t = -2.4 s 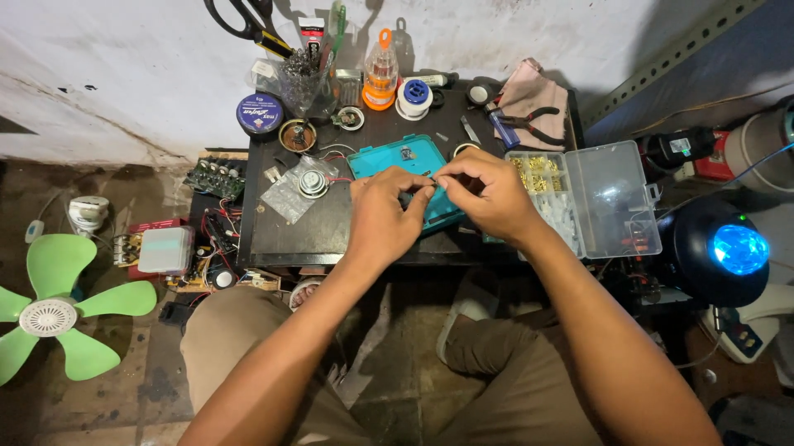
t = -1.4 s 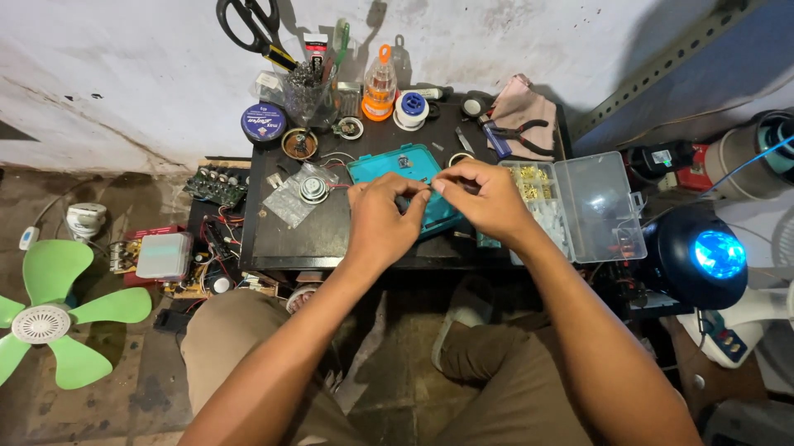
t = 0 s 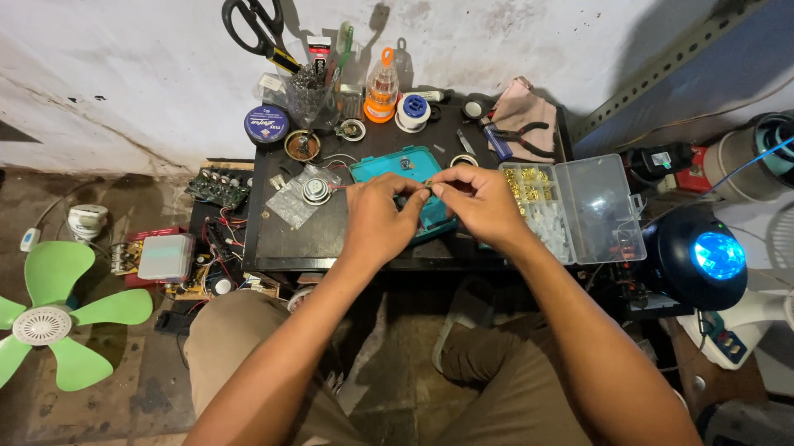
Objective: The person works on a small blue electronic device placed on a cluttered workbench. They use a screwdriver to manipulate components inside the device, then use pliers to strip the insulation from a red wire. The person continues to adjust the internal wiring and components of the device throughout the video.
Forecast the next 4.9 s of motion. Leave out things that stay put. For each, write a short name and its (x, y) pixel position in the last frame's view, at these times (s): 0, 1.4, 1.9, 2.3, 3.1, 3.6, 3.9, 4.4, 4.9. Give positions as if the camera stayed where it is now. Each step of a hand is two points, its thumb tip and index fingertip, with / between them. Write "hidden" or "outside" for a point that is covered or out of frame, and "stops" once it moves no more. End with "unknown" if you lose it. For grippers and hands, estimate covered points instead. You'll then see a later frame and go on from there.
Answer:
right hand: (437, 186)/(431, 180) (437, 184)/(431, 175) (438, 186)/(432, 189) (436, 191)/(436, 193) (435, 192)/(437, 196) (446, 178)/(442, 175) (440, 184)/(434, 179) (440, 185)/(433, 181) (432, 190)/(426, 186)

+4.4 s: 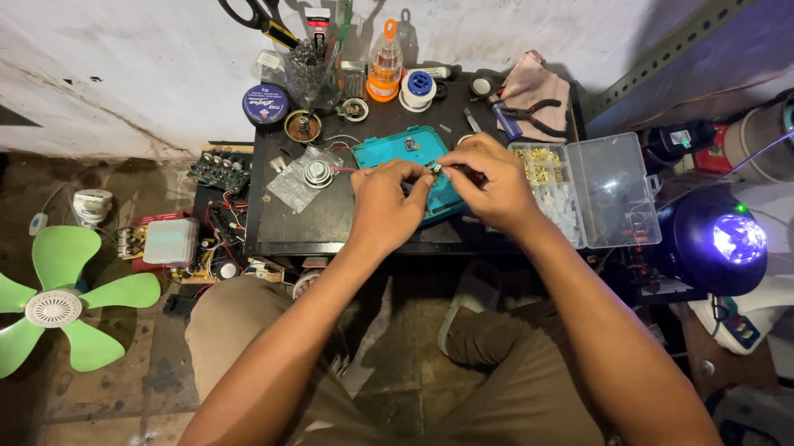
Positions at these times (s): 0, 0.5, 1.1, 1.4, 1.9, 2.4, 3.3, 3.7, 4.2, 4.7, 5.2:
right hand: (446, 167)/(438, 162) (438, 172)/(431, 167) (445, 171)/(435, 166) (450, 169)/(443, 167) (446, 177)/(441, 171) (448, 176)/(443, 174) (446, 173)/(441, 170) (447, 172)/(441, 168) (445, 179)/(442, 170) (446, 177)/(444, 173) (448, 177)/(446, 177)

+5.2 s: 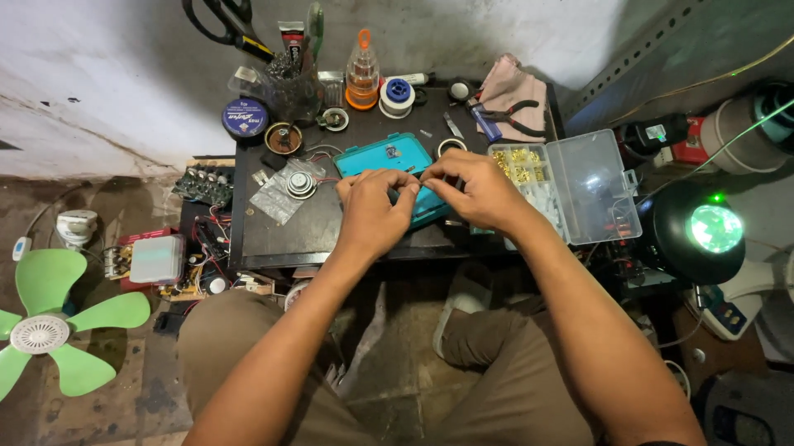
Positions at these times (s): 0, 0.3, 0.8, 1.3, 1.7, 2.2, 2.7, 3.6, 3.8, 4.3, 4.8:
left hand: (410, 186)/(416, 189) (413, 188)/(416, 190) (412, 188)/(416, 189) (409, 185)/(415, 187) (412, 187)/(414, 188) (406, 183)/(408, 186) (409, 181)/(413, 189) (359, 156)/(363, 147) (372, 158)/(374, 150) (382, 150)/(384, 147) (411, 172)/(410, 182)
right hand: (428, 183)/(426, 182) (429, 184)/(429, 184) (429, 185)/(429, 185) (429, 181)/(423, 180) (429, 183)/(423, 179) (427, 179)/(420, 175) (429, 179)/(423, 174) (446, 166)/(438, 161) (436, 167)/(429, 158) (407, 168)/(402, 161) (414, 171)/(416, 168)

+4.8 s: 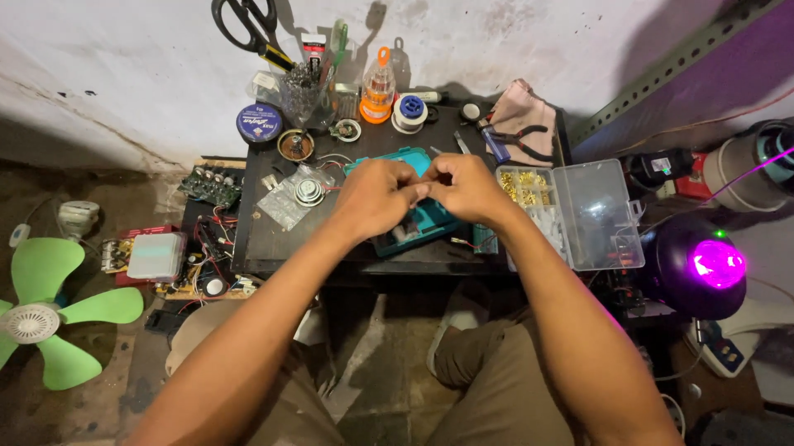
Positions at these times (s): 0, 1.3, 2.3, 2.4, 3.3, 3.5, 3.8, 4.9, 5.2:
red wire with brass terminal: (459, 242) (456, 240) (450, 213) (451, 213) (450, 214) (449, 216) stops
left hand: (420, 188)/(418, 198) (422, 204)/(426, 198) (436, 209)/(451, 188) (435, 209)/(451, 187) (433, 211)/(452, 189) (437, 212)/(457, 187) (435, 213)/(452, 191) (408, 193)/(411, 183) (410, 191)/(411, 187)
right hand: (423, 187)/(424, 185) (462, 250)/(461, 239) (457, 218)/(456, 211) (457, 217)/(456, 212) (454, 217)/(454, 214) (454, 218)/(453, 215) (454, 219)/(453, 216) (456, 192)/(463, 193) (456, 198)/(460, 196)

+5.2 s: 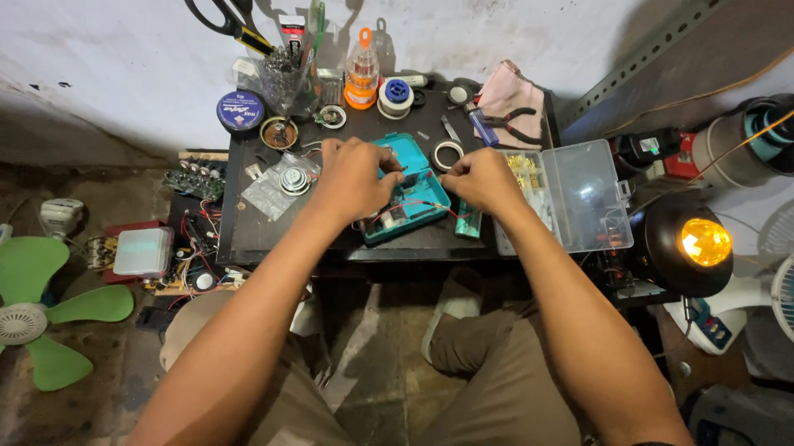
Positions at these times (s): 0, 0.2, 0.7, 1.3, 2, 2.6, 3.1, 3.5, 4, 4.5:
left hand: (396, 176)/(397, 172) (400, 173)/(402, 173) (406, 173)/(407, 175) (408, 173)/(410, 173) (409, 173)/(412, 173) (410, 173)/(413, 172) (410, 173)/(413, 172) (409, 174)/(412, 172) (407, 175)/(412, 172) (385, 142)/(389, 139)
right hand: (444, 182)/(448, 181) (448, 178)/(448, 169) (435, 171)/(432, 162) (429, 178)/(426, 172) stops

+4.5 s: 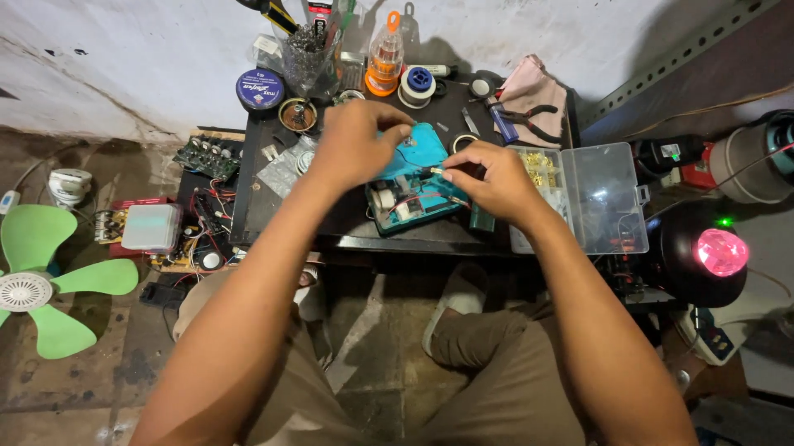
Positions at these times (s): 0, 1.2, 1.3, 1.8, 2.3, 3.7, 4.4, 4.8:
left hand: (407, 129)/(412, 127) (369, 213)/(372, 180) (370, 213)/(372, 179) (370, 213)/(374, 179) (366, 207)/(373, 178) (413, 249)/(343, 190) (422, 254)/(353, 189) (425, 256)/(353, 189)
right hand: (447, 174)/(444, 165) (458, 165)/(470, 187) (460, 163)/(472, 188) (461, 163)/(475, 191) (460, 165)/(475, 190) (464, 162)/(468, 183) stops

